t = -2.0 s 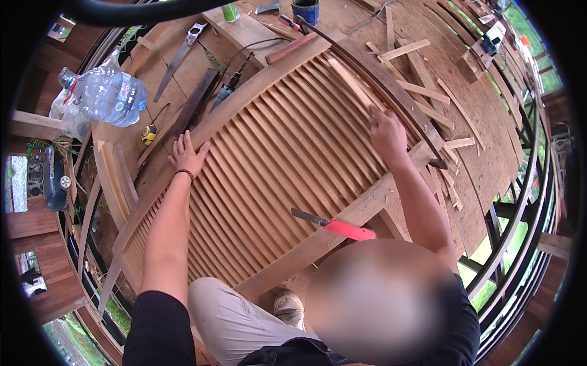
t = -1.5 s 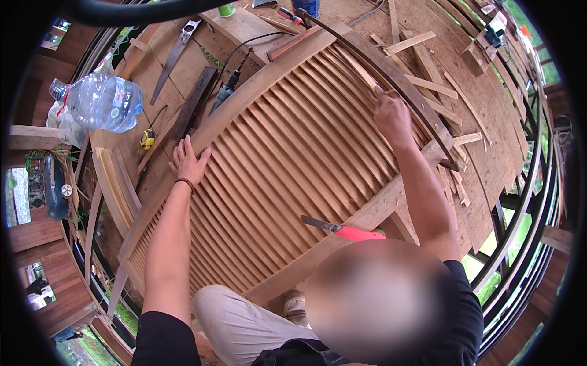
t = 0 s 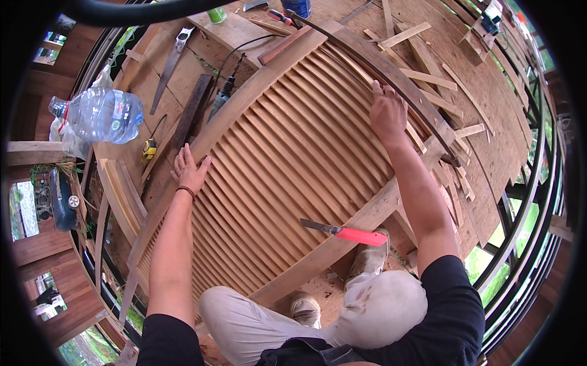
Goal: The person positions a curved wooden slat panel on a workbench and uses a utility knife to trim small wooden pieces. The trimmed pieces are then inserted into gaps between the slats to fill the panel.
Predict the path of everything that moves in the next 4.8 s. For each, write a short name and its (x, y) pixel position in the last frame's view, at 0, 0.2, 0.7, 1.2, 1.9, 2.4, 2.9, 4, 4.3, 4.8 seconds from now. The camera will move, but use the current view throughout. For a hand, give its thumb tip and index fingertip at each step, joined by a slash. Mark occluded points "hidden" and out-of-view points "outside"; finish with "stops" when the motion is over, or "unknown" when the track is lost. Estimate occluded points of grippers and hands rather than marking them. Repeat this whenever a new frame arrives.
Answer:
light wooden slat: (378, 89) (377, 89) (379, 90) (381, 92) (388, 98) (388, 100) (389, 101) (386, 100) (385, 96) (388, 96)
right hand: (379, 97)/(377, 81) (376, 97)/(375, 82) (376, 97)/(372, 82) (392, 116)/(388, 97) (402, 122)/(395, 101) (397, 127)/(395, 106) (405, 127)/(397, 106) (400, 127)/(394, 108) (406, 125)/(399, 105) (406, 121)/(401, 102)

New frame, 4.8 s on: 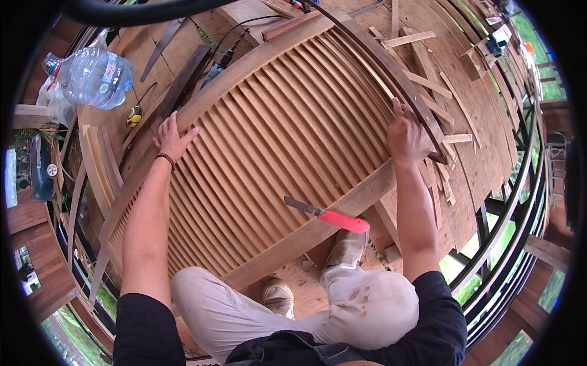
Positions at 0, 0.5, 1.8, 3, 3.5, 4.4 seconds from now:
light wooden slat: (385, 91) (387, 88) (280, 210) (343, 262) (334, 268) (326, 281)
red-handled utility knife: (326, 215) (326, 215) (324, 213) (377, 276) (380, 276) (383, 276)
left hand: (196, 131)/(174, 111) (198, 128)/(176, 109) (282, 188)/(290, 185) (329, 288)/(324, 289) (319, 297)/(313, 298) (313, 309)/(307, 308)
right hand: (400, 118)/(397, 99) (403, 124)/(400, 101) (332, 224)/(334, 204) (383, 274)/(389, 270) (383, 274)/(392, 271) (383, 270)/(394, 273)

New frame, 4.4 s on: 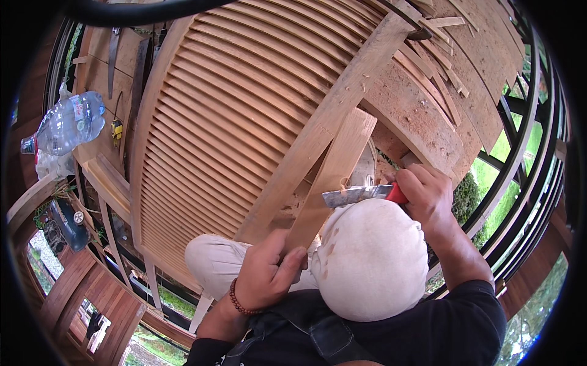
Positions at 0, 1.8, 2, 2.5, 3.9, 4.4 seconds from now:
light wooden slat: (314, 212) (303, 199) (320, 191) (331, 157) (333, 170) (329, 176)
red-handled utility knife: (388, 192) (394, 120) (383, 97) (381, 189) stops
left hand: (303, 249)/(299, 248) (296, 227)/(305, 228) (308, 221)/(318, 222) (319, 205)/(324, 206) (311, 238)/(308, 238) (307, 243)/(307, 238)
right hand: (387, 185)/(402, 186) (363, 143)/(366, 145) (357, 113)/(358, 118) (391, 187)/(397, 180) (390, 191)/(395, 180) (388, 186)/(394, 180)

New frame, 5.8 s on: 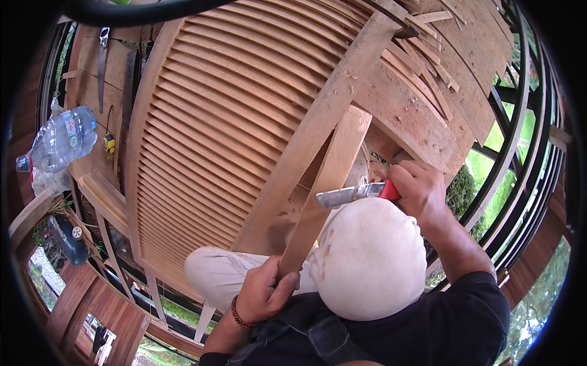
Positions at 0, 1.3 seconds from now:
light wooden slat: (319, 201) (303, 235)
left hand: (293, 278)/(293, 267) (281, 290)/(279, 282)

